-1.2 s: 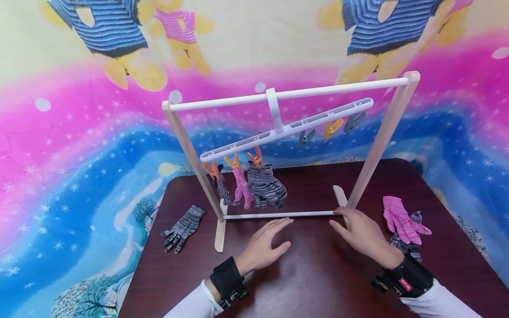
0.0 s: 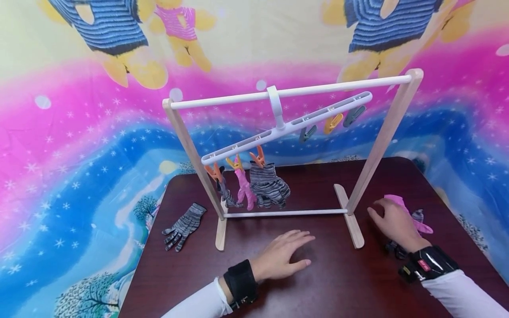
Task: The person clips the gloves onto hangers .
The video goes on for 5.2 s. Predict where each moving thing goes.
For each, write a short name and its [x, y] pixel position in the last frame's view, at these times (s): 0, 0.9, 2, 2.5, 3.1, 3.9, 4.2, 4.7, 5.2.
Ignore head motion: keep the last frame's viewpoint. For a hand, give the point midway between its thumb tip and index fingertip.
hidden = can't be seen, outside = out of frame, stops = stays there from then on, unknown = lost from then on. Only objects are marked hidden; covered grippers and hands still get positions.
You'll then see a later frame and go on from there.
pink glove: [404, 213] [401, 211] [404, 210] [406, 209] [399, 201] [400, 200] [400, 199] [397, 196] [380, 200]
right hand: [375, 208] [393, 211] [401, 212] [404, 208] [402, 196] [402, 189] [402, 187] [399, 185] [382, 192]

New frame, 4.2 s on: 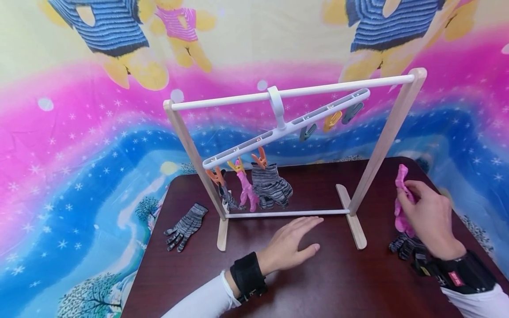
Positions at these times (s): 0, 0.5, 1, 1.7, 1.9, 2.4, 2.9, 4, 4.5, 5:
pink glove: [402, 200] [399, 197] [382, 201] [359, 203] [355, 203] [347, 199] [345, 198] [332, 195] stops
left hand: [324, 233] [325, 224] [323, 210] [320, 191] [320, 185] [316, 171] [312, 159] [309, 140] [315, 133] [315, 137]
right hand: [405, 187] [402, 186] [385, 193] [361, 195] [357, 193] [349, 189] [346, 189] [334, 185] stops

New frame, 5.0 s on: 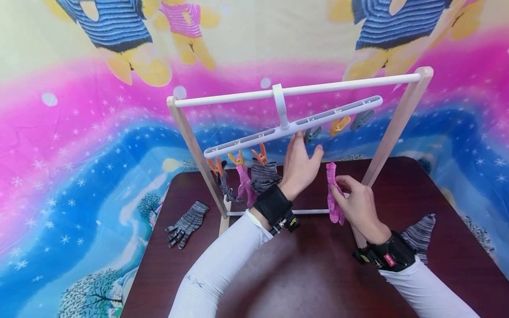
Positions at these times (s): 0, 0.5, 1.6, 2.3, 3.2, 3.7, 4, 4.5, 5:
pink glove: [333, 193] [333, 195] [331, 195] [329, 194] [326, 191] [324, 189] [324, 187] [324, 184] [323, 183]
left hand: [318, 135] [323, 138] [328, 148] [330, 143] [327, 144] [327, 142] [328, 143] [326, 150] [325, 150]
right hand: [336, 184] [336, 186] [333, 186] [332, 185] [329, 184] [328, 183] [327, 182] [326, 178] [326, 174]

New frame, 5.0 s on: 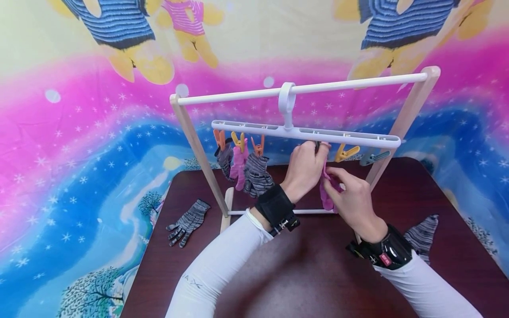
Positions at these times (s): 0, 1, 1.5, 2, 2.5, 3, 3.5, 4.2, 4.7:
pink glove: [325, 185] [326, 184] [325, 183] [326, 182] [325, 180] [313, 175] stops
left hand: [328, 151] [334, 149] [335, 148] [332, 148] [327, 143] [318, 146] [316, 151] [314, 161] [314, 167]

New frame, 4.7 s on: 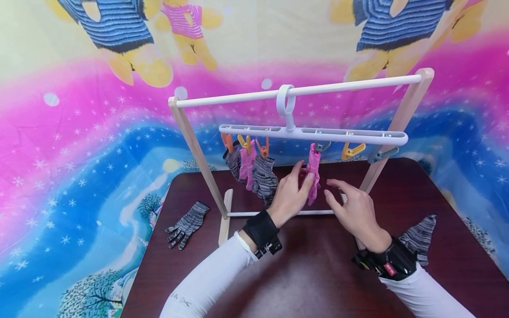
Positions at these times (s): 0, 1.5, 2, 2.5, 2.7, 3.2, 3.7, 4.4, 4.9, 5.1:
left hand: [312, 167] [307, 180] [305, 188] [303, 195] [302, 199] [297, 208] [289, 213] [272, 215] [259, 220] [253, 222]
right hand: [330, 187] [328, 197] [328, 201] [327, 206] [326, 209] [320, 214] [313, 221] [299, 229] [293, 233] [290, 236]

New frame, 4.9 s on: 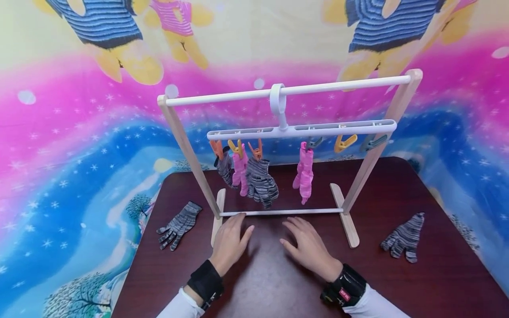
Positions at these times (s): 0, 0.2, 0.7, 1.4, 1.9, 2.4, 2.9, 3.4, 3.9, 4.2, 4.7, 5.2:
grey striped knit glove: [180, 224] [180, 224] [180, 224] [180, 224] [180, 224] [180, 223] [180, 224] [179, 231] [179, 233] [183, 224] [188, 220] [201, 221]
left hand: [252, 220] [246, 222] [228, 228] [204, 231] [194, 226] [191, 224] [192, 225] [189, 230] [186, 229] [184, 226] [190, 223] [201, 226]
right hand: [285, 233] [282, 236] [274, 241] [264, 243] [252, 246] [243, 251] [240, 252] [239, 251] [239, 250] [239, 249] [242, 247] [249, 242]

